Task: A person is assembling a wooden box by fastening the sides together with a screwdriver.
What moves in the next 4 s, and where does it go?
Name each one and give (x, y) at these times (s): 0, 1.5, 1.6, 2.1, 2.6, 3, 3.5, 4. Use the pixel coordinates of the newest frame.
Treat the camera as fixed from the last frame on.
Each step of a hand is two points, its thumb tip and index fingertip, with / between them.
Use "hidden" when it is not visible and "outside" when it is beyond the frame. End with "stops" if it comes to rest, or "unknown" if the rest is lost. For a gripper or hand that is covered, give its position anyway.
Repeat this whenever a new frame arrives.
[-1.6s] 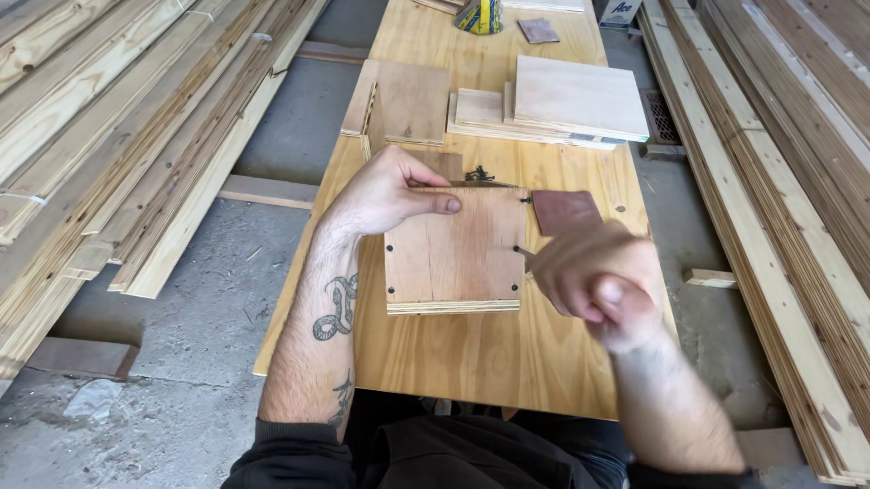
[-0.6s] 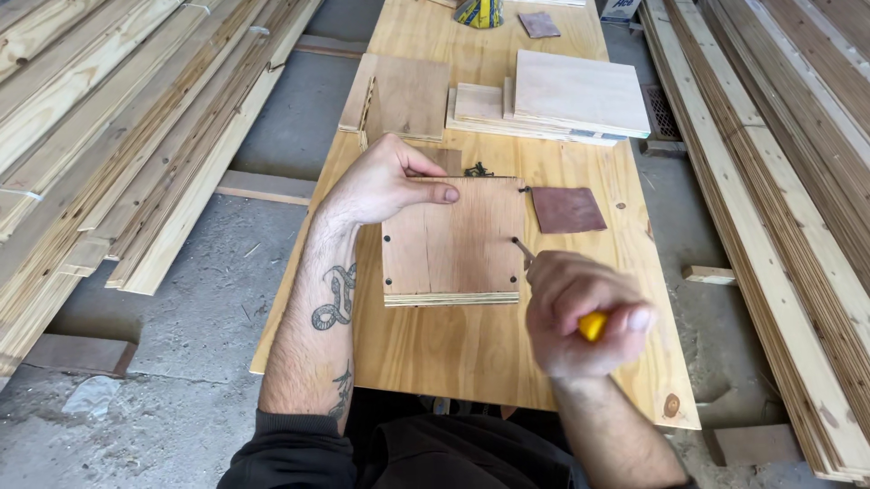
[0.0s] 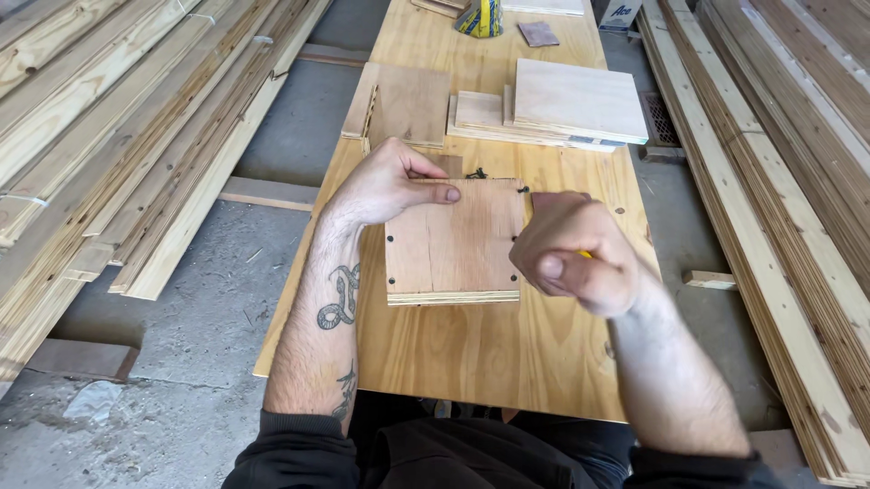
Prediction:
yellow-handled screwdriver: (571, 253) (544, 300) (546, 301) (565, 284) (583, 321) (581, 330) (547, 359) (542, 355)
right hand: (533, 272)/(578, 297) (497, 316)/(516, 332) (507, 320)/(502, 346) (572, 289)/(574, 334) (637, 349)/(626, 367) (631, 359)/(621, 373) (533, 409)/(547, 410) (521, 414)/(562, 383)

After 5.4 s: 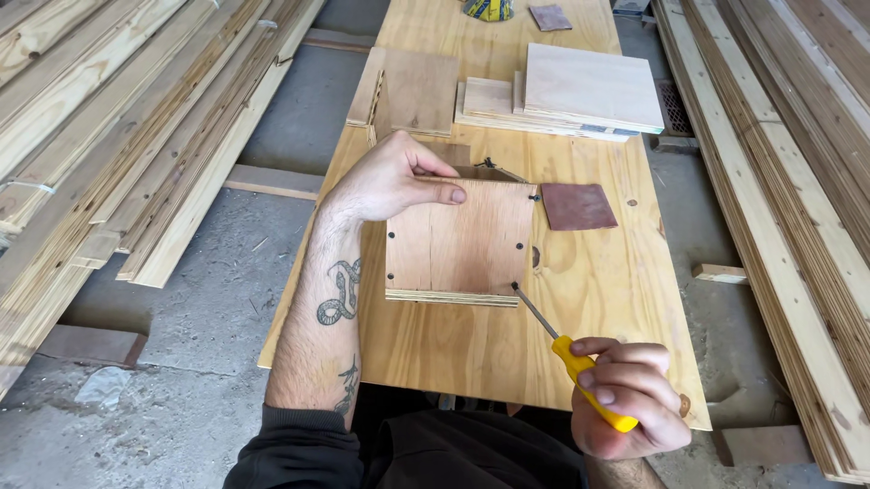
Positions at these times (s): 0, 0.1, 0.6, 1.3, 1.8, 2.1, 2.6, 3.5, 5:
yellow-handled screwdriver: (574, 359) (577, 359) (576, 356) (597, 319) (549, 321) (562, 329) (585, 333) (558, 325) (540, 265)
left hand: (466, 198)/(465, 190) (467, 199)/(465, 193) (467, 197)/(465, 191) (468, 180)/(464, 181) (471, 182)/(464, 186) (470, 181)/(461, 187) (467, 188)/(464, 185) (468, 188)/(465, 184) (504, 198)/(462, 187)
right hand: (613, 444)/(600, 394) (618, 447)/(607, 395) (632, 429)/(586, 408) (668, 384)/(631, 366) (551, 364)/(503, 339) (577, 387)/(560, 368) (682, 410)/(587, 380) (561, 371)/(538, 399) (507, 252)/(529, 205)

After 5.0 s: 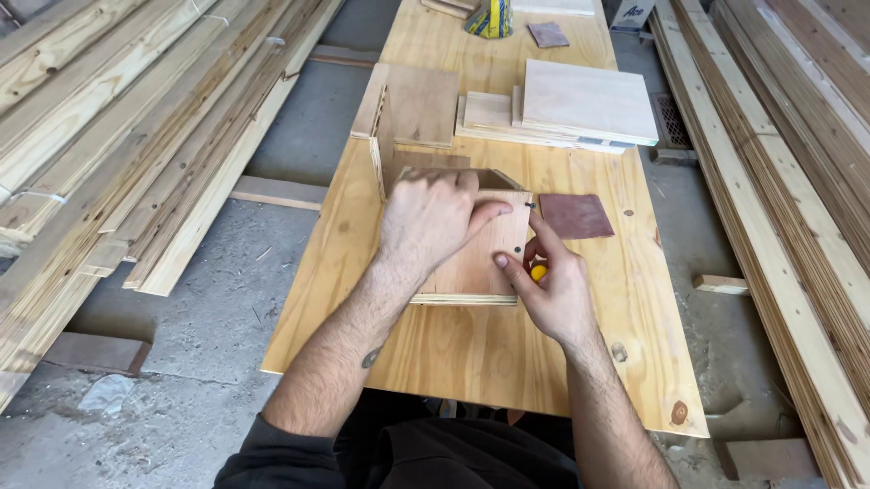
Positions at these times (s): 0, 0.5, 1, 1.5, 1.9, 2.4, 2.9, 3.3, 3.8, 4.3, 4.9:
open plywood box: (459, 242) (461, 278) (459, 276) (461, 274) (461, 274) (459, 251) (457, 232) stops
yellow-handled screwdriver: (537, 270) (557, 302) (636, 301) (674, 301) (645, 289) (634, 279) (614, 286) (599, 269) (601, 275) (602, 270) (604, 290)
left hand: (501, 205)/(461, 195) (507, 242)/(449, 240) (513, 232)/(446, 244) (513, 232)/(445, 239) (514, 233)/(445, 240) (513, 209)/(450, 211) (512, 207)/(451, 209) (518, 211)/(453, 215) (515, 211)/(451, 213) (519, 213)/(454, 218) (522, 221)/(455, 223)
right hand: (506, 258)/(526, 212) (518, 300)/(525, 252) (743, 309)/(659, 334) outside/(764, 368) outside/(705, 347) (791, 340)/(664, 326) (776, 389)/(638, 340) (740, 354)/(615, 315) (757, 373)/(621, 321) (748, 352)/(620, 312) (671, 350)/(626, 332)

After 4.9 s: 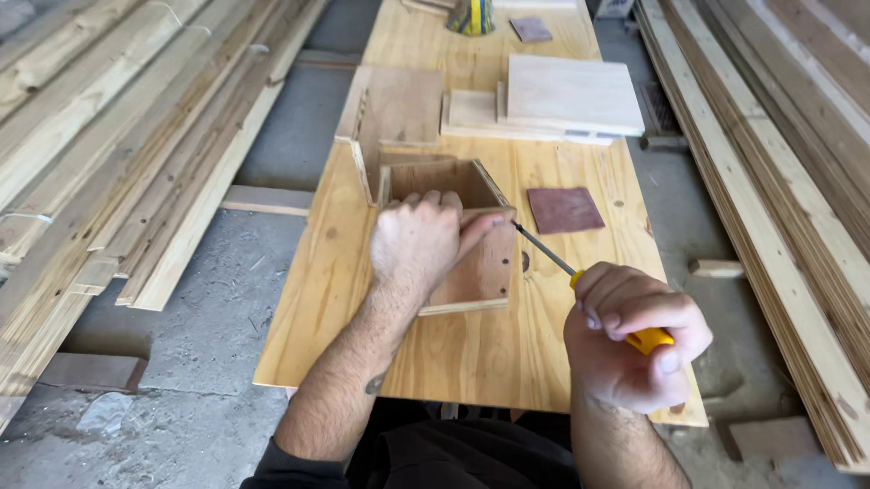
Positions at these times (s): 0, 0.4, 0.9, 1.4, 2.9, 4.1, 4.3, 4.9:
yellow-handled screwdriver: (591, 291) (603, 284) (587, 286) (569, 275) (556, 276) (557, 273) (559, 275) (565, 275)
right hand: (662, 349)/(616, 333) (663, 345)/(651, 324) (662, 337)/(617, 348) (615, 328)/(591, 324) (584, 339)/(572, 295) (589, 323)/(573, 279) (543, 307)/(579, 289) (552, 307)/(583, 290)

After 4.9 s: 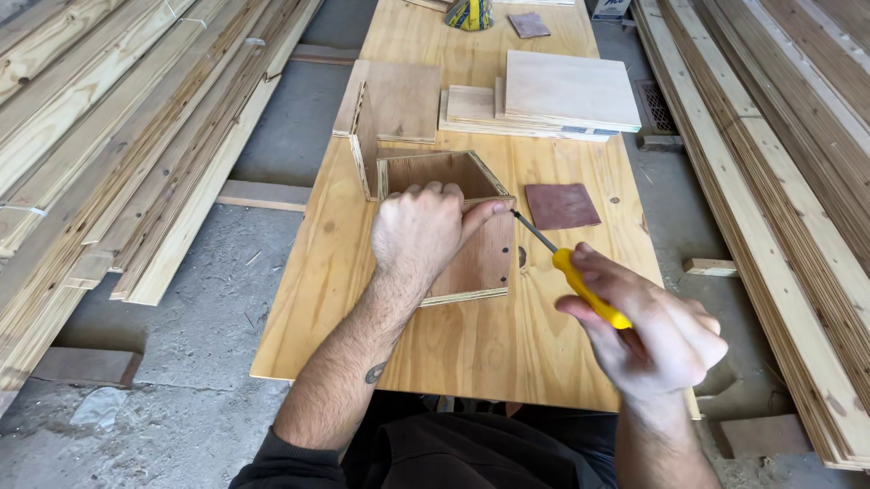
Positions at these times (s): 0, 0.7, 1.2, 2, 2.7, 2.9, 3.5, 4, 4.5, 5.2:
open plywood box: (446, 228) (447, 229) (446, 228) (447, 228) (429, 252) (436, 261) (440, 268) (427, 268) (433, 281) (427, 229)
yellow-handled screwdriver: (571, 269) (560, 275) (559, 269) (557, 279) (549, 271) (512, 278) (477, 291) (467, 291) (460, 307) (621, 272)
left hand: (510, 209)/(443, 222) (511, 212)/(444, 222) (510, 208)/(443, 222) (509, 215)/(444, 225) (450, 258)/(404, 251) (437, 226)/(401, 246) (427, 219)/(404, 248) (357, 193)/(362, 236) (368, 206)/(373, 246) (447, 194)/(425, 234)
right hand: (557, 300)/(588, 284) (538, 300)/(580, 287) (580, 303)/(561, 287) (568, 311)/(568, 313) (533, 268)/(526, 267) (470, 292)/(459, 237) (429, 310)/(441, 282) (420, 303)/(418, 235) (420, 316)/(410, 256) (669, 251)/(626, 265)

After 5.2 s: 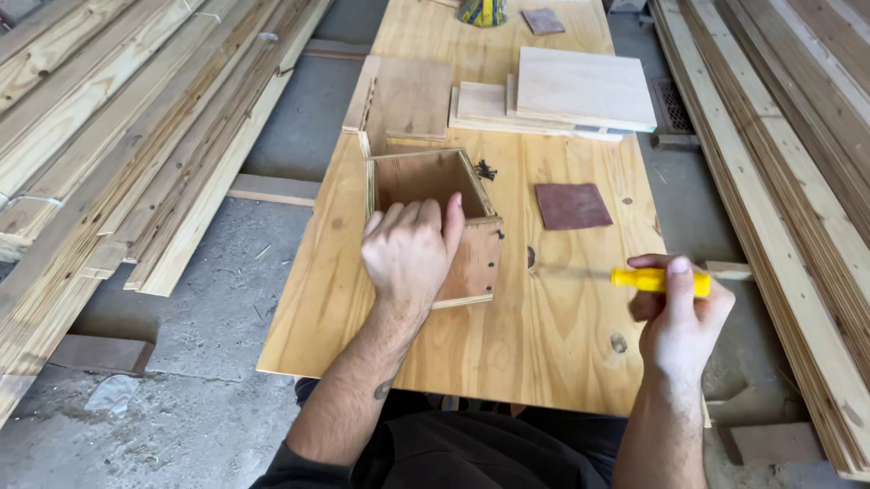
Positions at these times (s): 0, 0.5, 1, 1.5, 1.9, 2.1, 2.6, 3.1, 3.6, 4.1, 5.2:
open plywood box: (435, 228) (440, 226) (443, 225) (441, 225) (440, 224) (441, 225) (441, 225) (442, 225) (434, 245) (452, 258) (446, 257)
yellow-handled screwdriver: (632, 277) (561, 316) (564, 310) (562, 301) (560, 295) (565, 296) (564, 294) (567, 300) (581, 288) (440, 319) (486, 299)
left hand: (456, 194)/(433, 234) (463, 184)/(439, 226) (467, 186)/(442, 226) (470, 189)/(445, 229) (465, 190)/(441, 228) (467, 191)/(442, 231) (466, 191)/(442, 232) (465, 191)/(442, 231) (412, 257)/(401, 276) (459, 336)/(434, 321) (434, 340)/(443, 312)
right hand: (683, 257)/(638, 270) (574, 333)/(572, 307) (572, 329)/(575, 304) (558, 324)/(573, 293) (565, 324)/(575, 266) (555, 309)/(582, 304) (555, 303)/(565, 279) (585, 298)/(581, 286) (569, 304)/(574, 305) (450, 331)/(455, 326) (458, 310)/(483, 299)

